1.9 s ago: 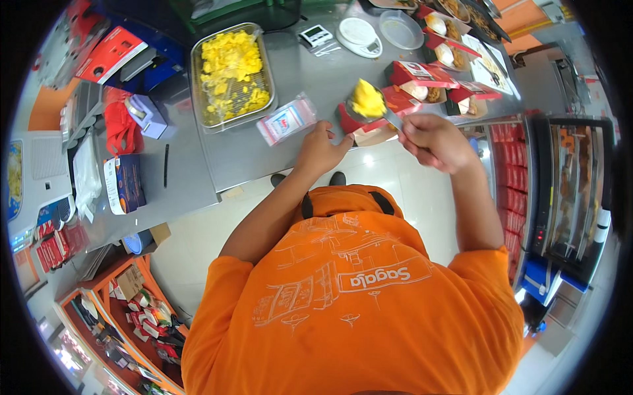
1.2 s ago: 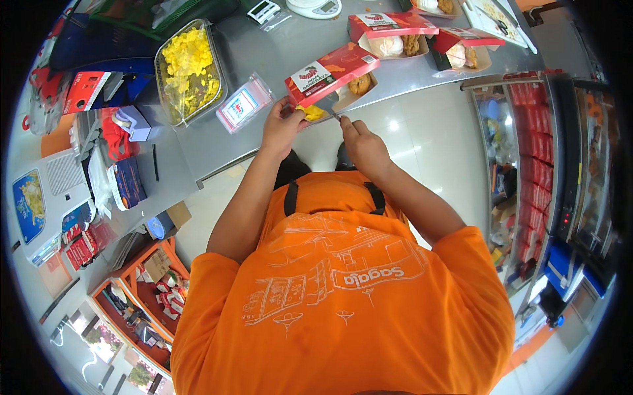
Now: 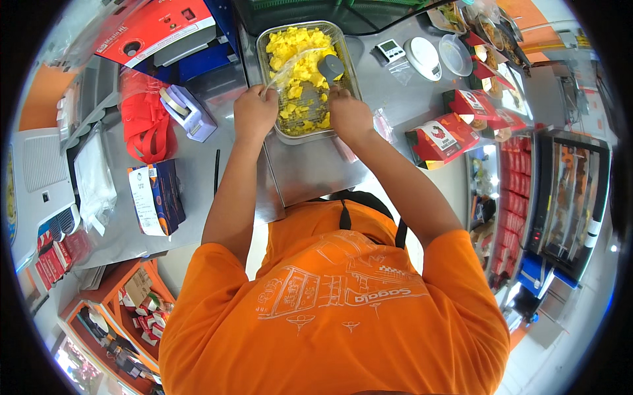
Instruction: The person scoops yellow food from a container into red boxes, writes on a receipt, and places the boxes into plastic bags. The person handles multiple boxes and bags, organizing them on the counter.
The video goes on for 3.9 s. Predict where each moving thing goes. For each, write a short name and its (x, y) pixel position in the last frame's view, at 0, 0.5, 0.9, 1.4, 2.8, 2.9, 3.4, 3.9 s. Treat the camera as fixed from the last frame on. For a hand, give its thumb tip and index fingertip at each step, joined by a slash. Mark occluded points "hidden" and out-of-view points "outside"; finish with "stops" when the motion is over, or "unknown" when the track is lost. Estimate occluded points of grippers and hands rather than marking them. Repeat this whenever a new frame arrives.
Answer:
dark serving scoop with metal handle: (331, 68) (321, 92) (296, 120) (311, 108) (457, 124) (478, 140) (305, 81) (303, 110)
clear plastic wrap: (290, 65) (289, 71) (290, 72) (297, 69) (282, 78) stops
left hand: (271, 92)/(265, 88) (270, 97)/(263, 87) (276, 95)/(267, 88) (270, 100)/(262, 84) (442, 98)/(446, 73) (416, 109)/(417, 84) (279, 138)/(265, 130) (295, 134)/(278, 122)
right hand: (337, 105)/(335, 92) (337, 122)/(338, 122) (313, 135)/(321, 137) (347, 118)/(336, 121) (466, 151)/(459, 147) (485, 166)/(478, 163) (326, 113)/(320, 98) (327, 132)/(323, 129)

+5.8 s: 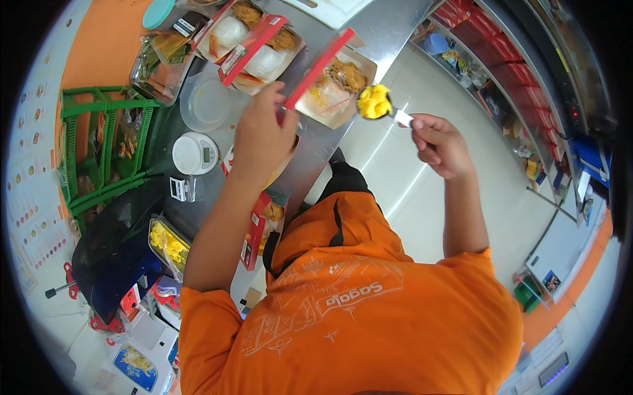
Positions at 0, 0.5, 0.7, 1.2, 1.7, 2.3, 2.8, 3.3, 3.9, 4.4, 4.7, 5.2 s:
dark serving scoop with metal handle: (376, 103) (356, 100) (352, 98) (331, 108) (327, 139) hidden hidden hidden hidden hidden hidden hidden
red meal box: (331, 83) (327, 77) (333, 79) (332, 83) (380, 89) stops
white paper receipt: hidden hidden hidden hidden hidden hidden hidden hidden (458, 173) (344, 244) (329, 229) (431, 220)
left hand: (293, 109)/(281, 87) (308, 122)/(312, 113) (314, 142)/(316, 136) (315, 159)/(309, 146) (329, 229)/(319, 203) (296, 273)/(289, 265) (321, 222)/(316, 222) (343, 196)/(333, 198) (456, 163)/(451, 155) (344, 259)/(335, 251) (341, 230)/(327, 227) (430, 223)/(428, 214)
right hand: (417, 119)/(403, 123) (394, 118)/(381, 122) (388, 119)/(375, 120) (355, 147)/(350, 130) (362, 187)/(347, 177) (281, 272)/(260, 273) (404, 196)/(401, 189) unknown

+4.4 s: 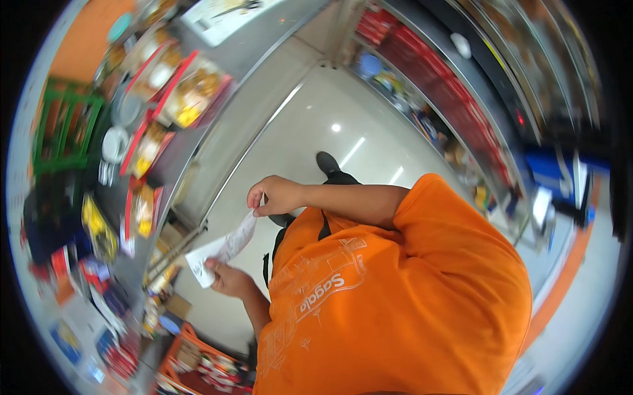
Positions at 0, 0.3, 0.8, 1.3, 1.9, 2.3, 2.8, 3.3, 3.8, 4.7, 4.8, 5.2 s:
white paper receipt: (222, 250) (222, 237) (323, 237) (306, 312) (248, 351) (163, 321) (158, 297) (156, 311) (156, 312) (150, 305) (149, 302) (145, 303)
white paper receipt: (461, 44) (461, 44) (372, 104) (273, 305) outside (146, 331) (136, 294) (128, 291) (125, 276) stops
black pen: (139, 289) (139, 289) (139, 289) (139, 289) (139, 289) (139, 289) (139, 289) (139, 289) (139, 289) (140, 275) (138, 279) (147, 296)
left hand: (204, 257)/(204, 251) (218, 235)/(211, 232) (320, 239)/(319, 229) (291, 304)/(294, 290) (243, 325)/(246, 323) (170, 314)/(166, 311) (163, 288)/(156, 282) (161, 301)/(156, 295) (163, 302)/(157, 301) (168, 288)/(152, 288) (169, 288)/(152, 284) (170, 291)/(150, 284)
right hand: (255, 216)/(251, 208) (352, 117)/(359, 107) (371, 88)/(368, 69) (293, 298)/(282, 300) (248, 315)/(242, 310) (164, 283)/(162, 277) (157, 259)/(154, 253) (146, 281)/(143, 270) (167, 290)/(171, 282) (150, 269)/(146, 270) (141, 270)/(139, 270) (149, 284)/(144, 276)

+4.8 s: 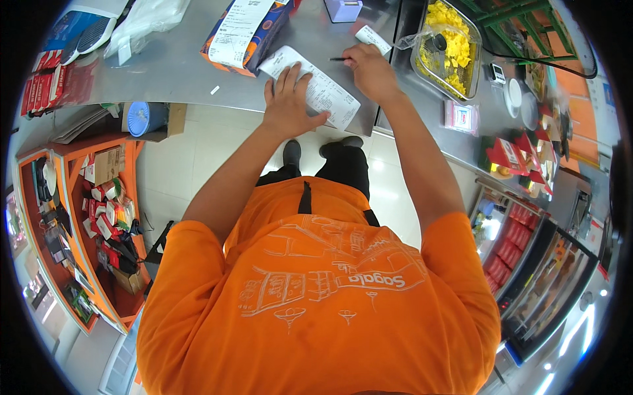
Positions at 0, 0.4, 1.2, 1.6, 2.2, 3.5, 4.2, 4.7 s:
black pen: (348, 59) (352, 95) (351, 94) (355, 94) (360, 95) (369, 107) (370, 111) (366, 113)
left hand: (324, 115)/(306, 75) (323, 119)/(312, 73) (327, 120)/(320, 66) stops
right hand: (351, 61)/(343, 53) (359, 91)/(360, 75) (330, 89)/(332, 85) (333, 90)/(336, 86) (338, 91)/(340, 88) (347, 102)/(350, 99) stops

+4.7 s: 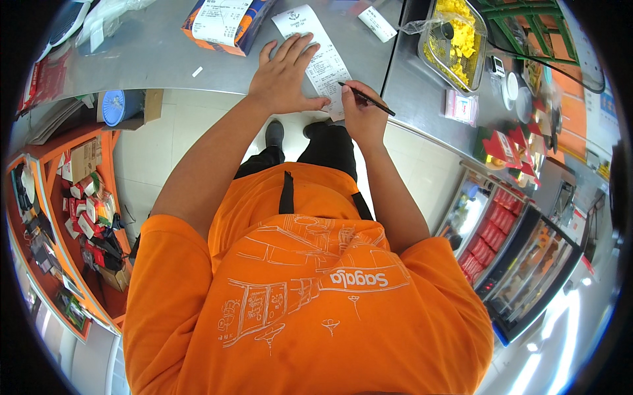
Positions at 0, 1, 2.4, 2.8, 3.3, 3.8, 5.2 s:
white paper receipt: (377, 24) (377, 24) (377, 24) (367, 21) (350, 68) (362, 61) (417, 73)
black pen: (368, 99) (365, 108) (389, 54) (403, 70) (397, 94) (404, 95) (450, 112)
left hand: (321, 101)/(315, 46) (323, 100)/(316, 46) (314, 96)/(311, 38) (313, 97)/(311, 42) (314, 92)/(318, 54) (353, 64)/(358, 65) (379, 100)/(386, 66)
right hand: (345, 91)/(346, 87) (344, 100)/(345, 95) (373, 41)/(389, 48) (375, 37)/(394, 39) (370, 70)/(381, 68) (376, 67)/(386, 68) (401, 94)/(400, 92)

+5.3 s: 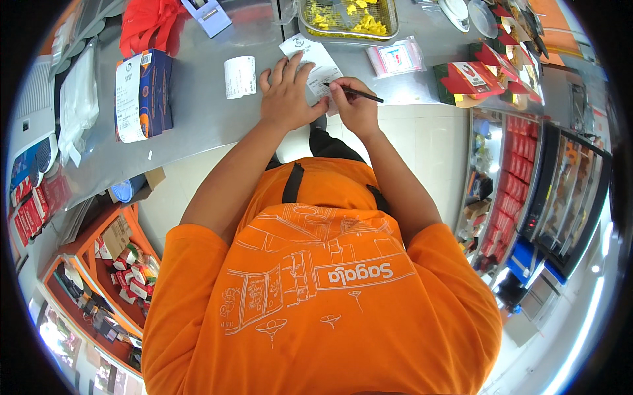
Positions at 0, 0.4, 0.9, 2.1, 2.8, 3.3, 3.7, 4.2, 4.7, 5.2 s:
red meal box: (467, 82) (467, 82) (467, 82) (467, 82) (447, 70) (460, 88) (453, 82) (438, 77) stops
red meal box: (496, 63) (496, 63) (496, 63) (496, 63) (496, 63) (496, 63) (496, 63) (480, 62) (477, 56) (485, 58)
black pen: (355, 92) (364, 92) (354, 96) (360, 71) (341, 49) stops
right hand: (331, 88)/(332, 86) (341, 83)/(344, 83) (335, 92)/(336, 90) (330, 72)/(333, 81) (462, 75)/(467, 62) (464, 96)/(463, 75) (452, 105)/(452, 86) (481, 84)/(487, 82) (472, 72)/(473, 62) (473, 82)/(476, 59)

